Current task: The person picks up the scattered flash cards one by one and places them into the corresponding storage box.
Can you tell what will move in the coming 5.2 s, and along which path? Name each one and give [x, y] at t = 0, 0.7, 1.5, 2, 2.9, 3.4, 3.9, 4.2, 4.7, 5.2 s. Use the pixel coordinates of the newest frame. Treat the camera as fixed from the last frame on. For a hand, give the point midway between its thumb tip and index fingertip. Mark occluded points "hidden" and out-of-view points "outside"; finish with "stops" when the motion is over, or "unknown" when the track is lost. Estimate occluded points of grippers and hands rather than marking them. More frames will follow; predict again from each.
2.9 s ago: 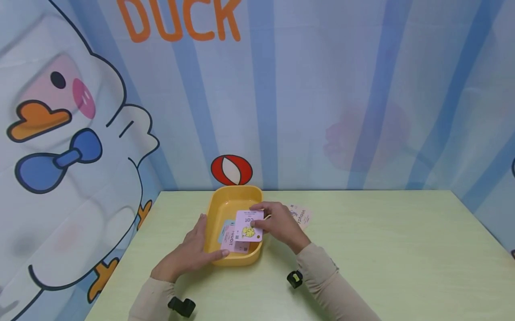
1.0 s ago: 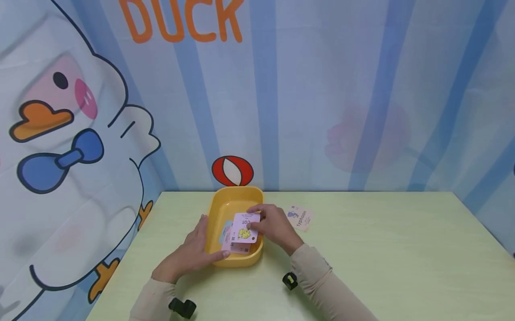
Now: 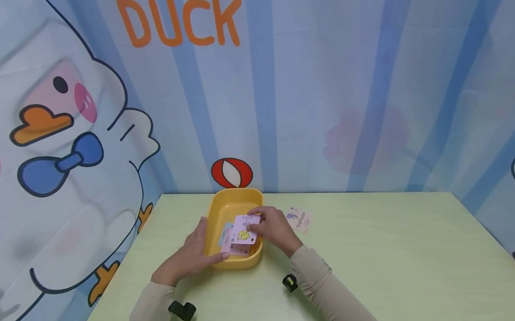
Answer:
pink cat flash card: [245, 230] [245, 230] [245, 230] [245, 230] [245, 230] [245, 229] [244, 231] [236, 240] stops

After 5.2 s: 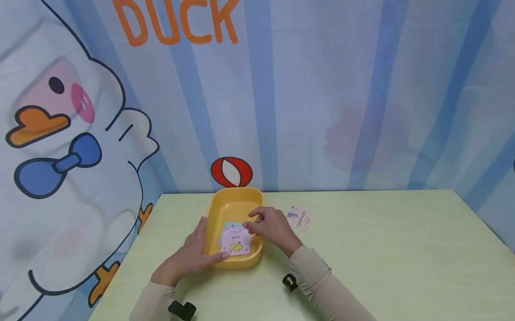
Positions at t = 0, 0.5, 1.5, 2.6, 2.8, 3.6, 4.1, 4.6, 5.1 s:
right hand: [247, 217] [247, 217] [247, 217] [274, 213] [281, 211] [291, 211] stops

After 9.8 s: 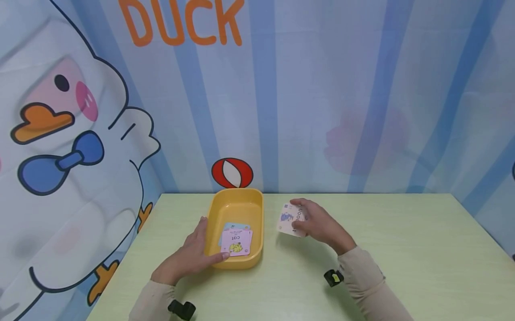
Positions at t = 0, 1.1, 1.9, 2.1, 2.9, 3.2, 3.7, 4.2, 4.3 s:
peach typhoon flash card: [292, 219] [283, 219] [279, 220] [278, 220] [272, 223] [270, 223] [267, 225] [262, 226] [262, 226]
right hand: [289, 208] [279, 208] [275, 209] [275, 210] [269, 213] [268, 212] [265, 214] [260, 214] [259, 214]

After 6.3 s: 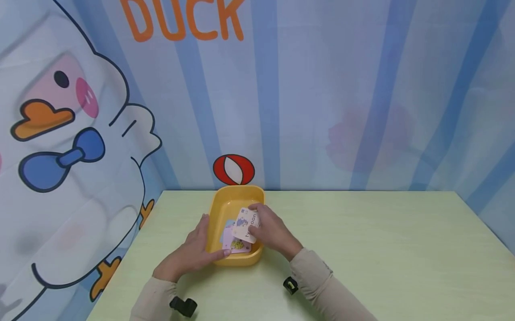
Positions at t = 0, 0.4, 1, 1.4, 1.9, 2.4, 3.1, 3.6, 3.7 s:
peach typhoon flash card: [246, 225] [248, 227] [248, 227] [247, 227] [247, 227] [248, 227] [248, 230] [234, 242] [234, 242]

